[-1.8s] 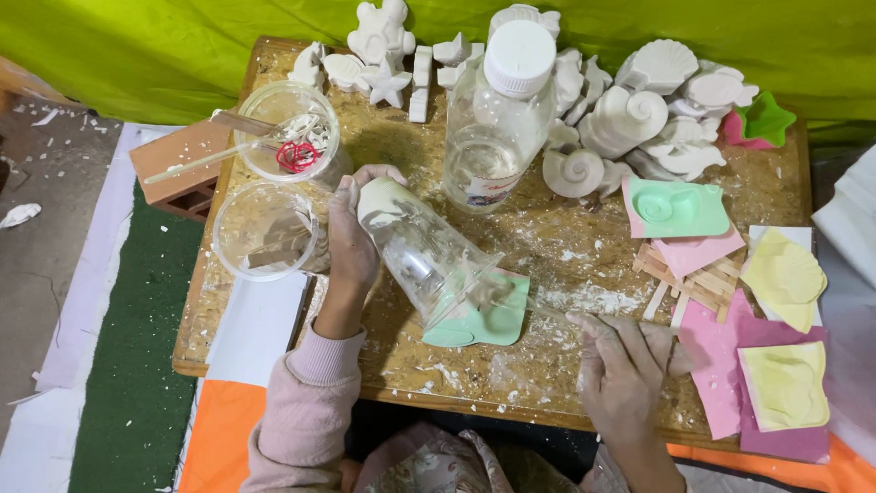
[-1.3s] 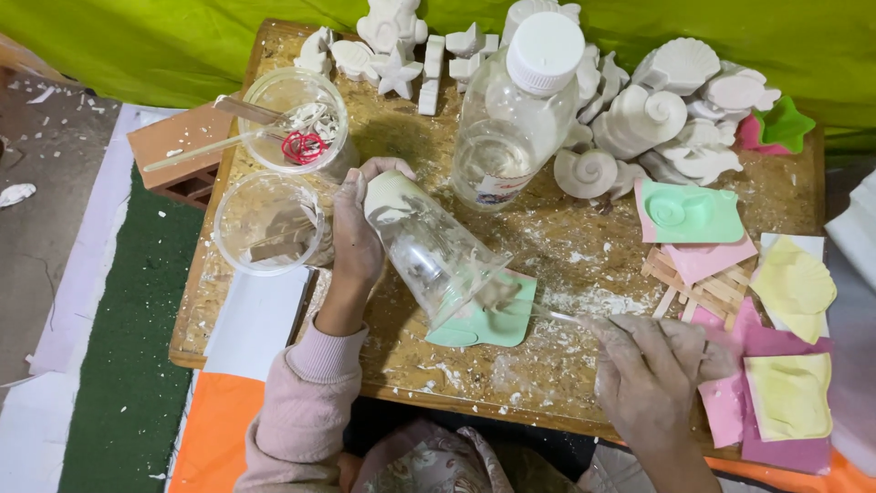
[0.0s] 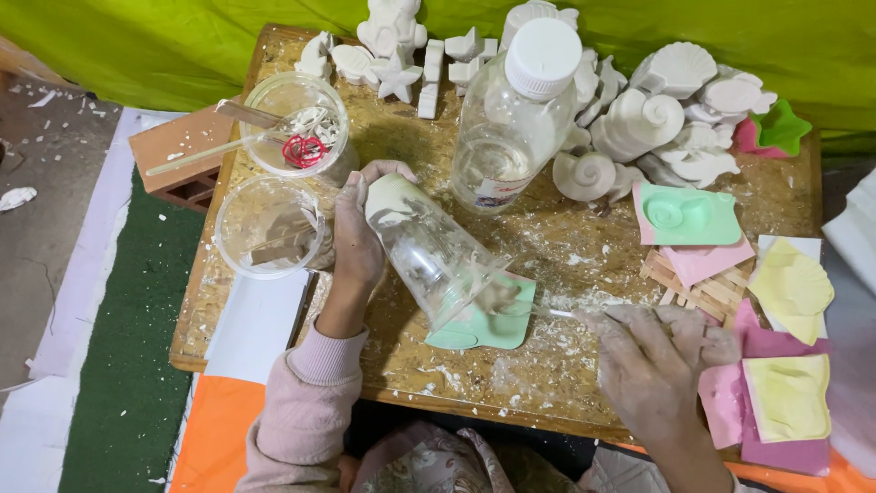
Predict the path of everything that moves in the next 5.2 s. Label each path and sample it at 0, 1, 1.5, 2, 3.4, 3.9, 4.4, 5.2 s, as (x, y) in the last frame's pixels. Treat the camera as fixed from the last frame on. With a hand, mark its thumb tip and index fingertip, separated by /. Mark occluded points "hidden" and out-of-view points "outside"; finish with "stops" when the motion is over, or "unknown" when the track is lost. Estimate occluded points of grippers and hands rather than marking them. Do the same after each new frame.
clear plastic cup with plaster: (431, 251) (425, 249) (425, 248) (426, 248) (425, 247) (427, 247) (454, 247) (459, 257)
thin clear plastic spatula: (553, 312) (550, 306) (542, 332) (553, 302) (549, 298) (547, 298) (527, 280) (491, 282)
left hand: (354, 169)/(408, 179) (345, 172)/(404, 177) (351, 175)/(406, 180) (345, 170)/(406, 177) (343, 168)/(403, 175) (345, 166)/(404, 175) (387, 166)/(421, 189) (430, 170)/(455, 201)
right hand: (611, 318)/(580, 311) (589, 323)/(591, 318) (586, 340)/(581, 338) (602, 329)/(585, 313) (593, 331)/(591, 315) (595, 324)/(579, 314) (559, 306)/(559, 287) (514, 299)/(524, 288)

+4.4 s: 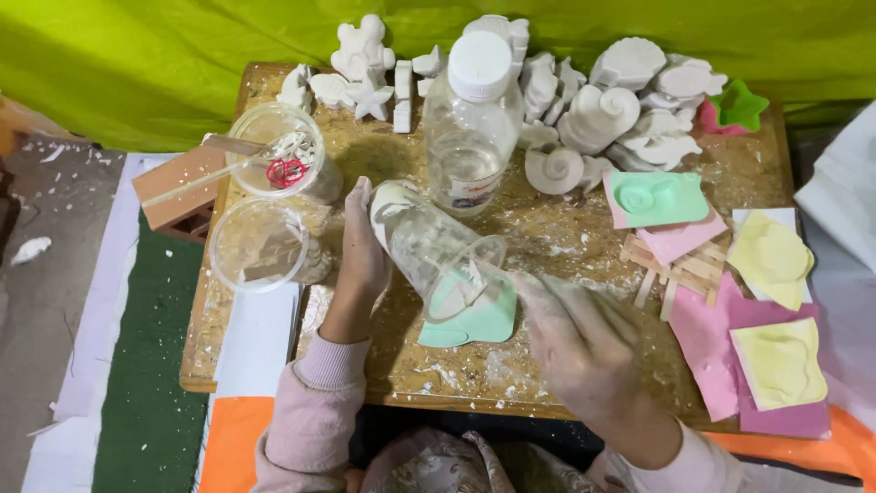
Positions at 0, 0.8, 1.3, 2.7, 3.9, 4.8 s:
clear plastic cup with plaster: (433, 249) (438, 258) (452, 257) (466, 258) (470, 269) (457, 255)
thin clear plastic spatula: (493, 268) (456, 272) (479, 251) hidden hidden (531, 289)
left hand: (362, 180)/(395, 198) (402, 179)/(429, 206) (412, 178)/(437, 208) (458, 185)/(451, 237) (430, 183)/(444, 207) (401, 185)/(427, 192)
right hand: (526, 291)/(521, 272) (480, 286)/(486, 274) (505, 281)/(504, 267) (527, 277)/(529, 301) (517, 297)/(519, 310) (566, 285)/(556, 286)

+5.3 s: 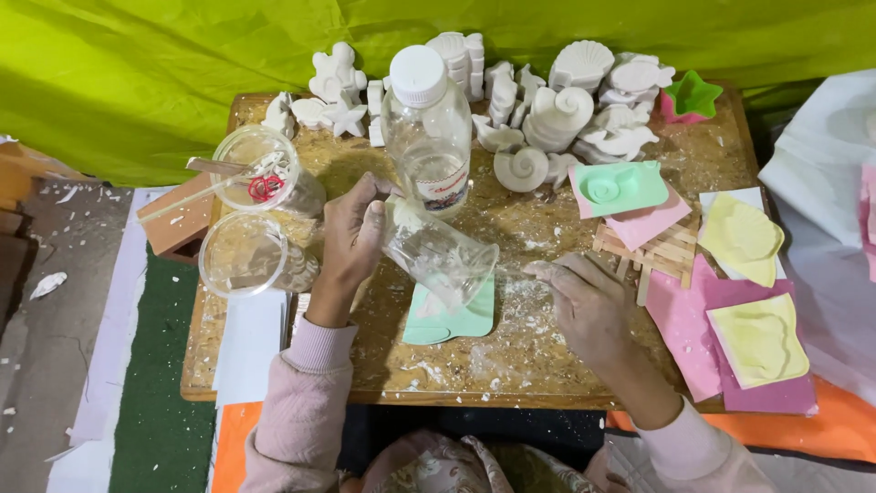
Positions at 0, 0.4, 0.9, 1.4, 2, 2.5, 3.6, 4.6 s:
clear plastic cup with plaster: (437, 253) (437, 256) (407, 254) (396, 250) (392, 250) (391, 249) (381, 249) (381, 249)
thin clear plastic spatula: (509, 271) (513, 282) (508, 278) (501, 275) (501, 278) (496, 270) (492, 285) (493, 287)
left hand: (380, 199)/(401, 197) (380, 212)/(400, 202) (329, 206)/(369, 197) (314, 207)/(356, 196) (308, 209)/(352, 196) (307, 208)/(353, 195) (294, 217)/(335, 201) (295, 209)/(338, 199)
right hand: (550, 276)/(542, 281) (558, 278)/(543, 280) (566, 280)/(544, 280) (562, 277)/(532, 274) (559, 274)/(539, 278) (551, 257)/(543, 272) (553, 290)/(527, 287) (530, 296)/(534, 302)

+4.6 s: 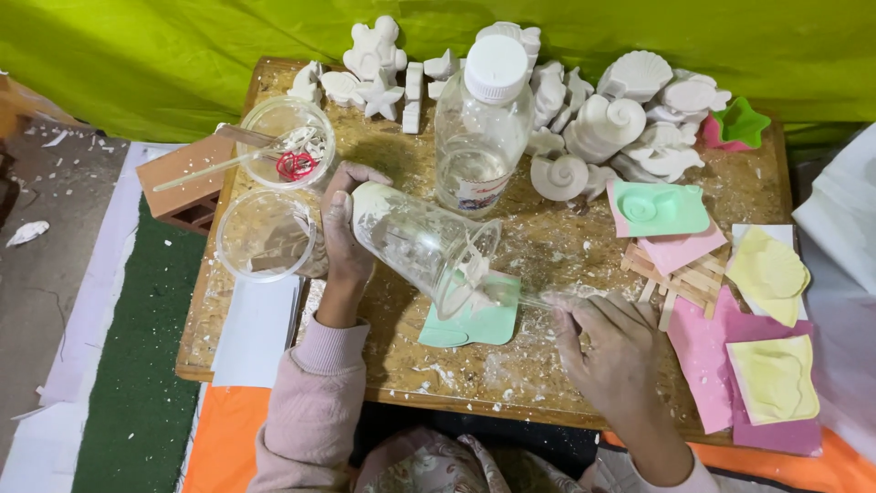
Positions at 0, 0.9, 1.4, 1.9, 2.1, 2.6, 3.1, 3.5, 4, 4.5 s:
clear plastic cup with plaster: (423, 246) (423, 246) (423, 246) (425, 246) (422, 246) (420, 242) (425, 241) (432, 242) (436, 244) (455, 251)
thin clear plastic spatula: (526, 297) (519, 286) (520, 286) (534, 287) (529, 295) (505, 299) (513, 287) (527, 293) (571, 314) (470, 253)
left hand: (341, 194)/(382, 187) (337, 193)/(382, 186) (338, 195)/(382, 187) (337, 194)/(384, 187) (338, 190)/(383, 184) (337, 180)/(390, 184) (345, 177)/(397, 179) (360, 174)/(411, 177) (376, 171)/(412, 184) (407, 173)/(452, 198)
right hand: (564, 313)/(567, 319) (555, 299)/(562, 313) (560, 300)/(548, 293) (579, 304)/(563, 292) (571, 309)/(558, 295) (531, 311)/(530, 306) (542, 300)/(541, 289) (556, 305)/(558, 297) (658, 338)/(654, 327) (484, 281)/(481, 273)

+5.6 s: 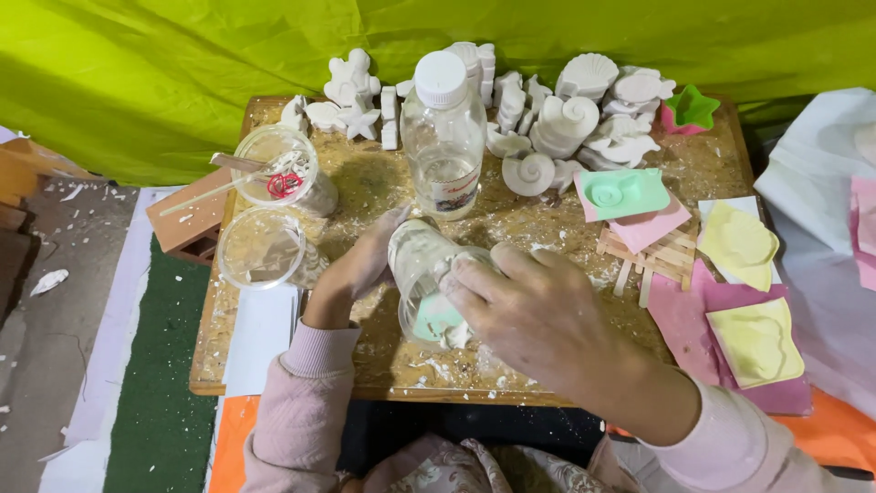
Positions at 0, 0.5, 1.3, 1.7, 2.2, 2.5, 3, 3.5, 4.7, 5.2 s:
clear plastic cup with plaster: (434, 274) (436, 270) (443, 254) (455, 251) (439, 266) (435, 272) (430, 275) (435, 270) (444, 262) (437, 261)
left hand: (398, 198)/(437, 217) (408, 202)/(445, 222) (403, 202)/(408, 253) (401, 198)/(409, 253) (395, 198)/(402, 242) (392, 197)/(400, 239) (394, 195)/(405, 237) (388, 188)/(404, 229) (400, 187)/(400, 235) (400, 182)/(421, 220)
right hand: (474, 270)/(485, 294) (477, 258)/(467, 258) (498, 281)/(505, 312) (497, 281)/(504, 294) (472, 293)/(497, 322) (478, 289)/(478, 295) (461, 297)/(484, 325) (472, 292)/(478, 310) (486, 293)/(500, 336) (485, 301)/(488, 314)

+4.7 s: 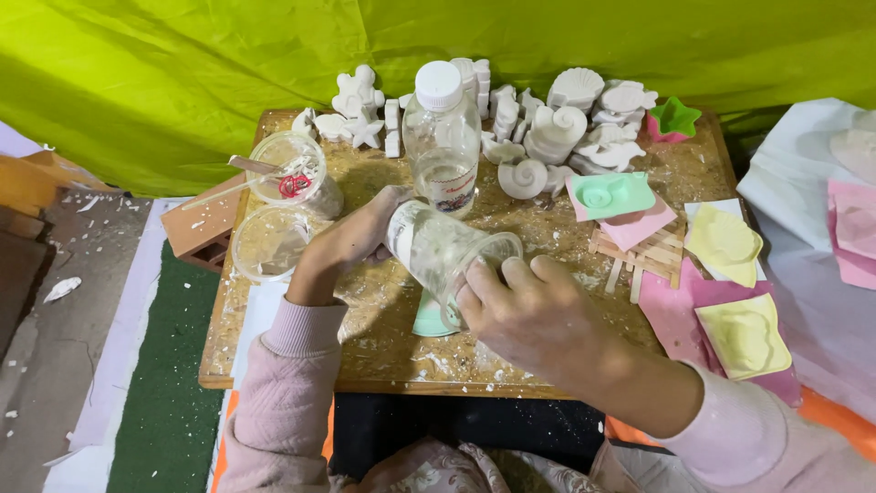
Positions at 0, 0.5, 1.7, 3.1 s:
left hand: (404, 187)/(403, 232) (404, 182)/(423, 219) (401, 171)/(421, 194) (399, 191)/(426, 194)
right hand: (482, 275)/(496, 315) (482, 286)/(485, 297) (530, 282)/(516, 284) (531, 280)/(516, 275)

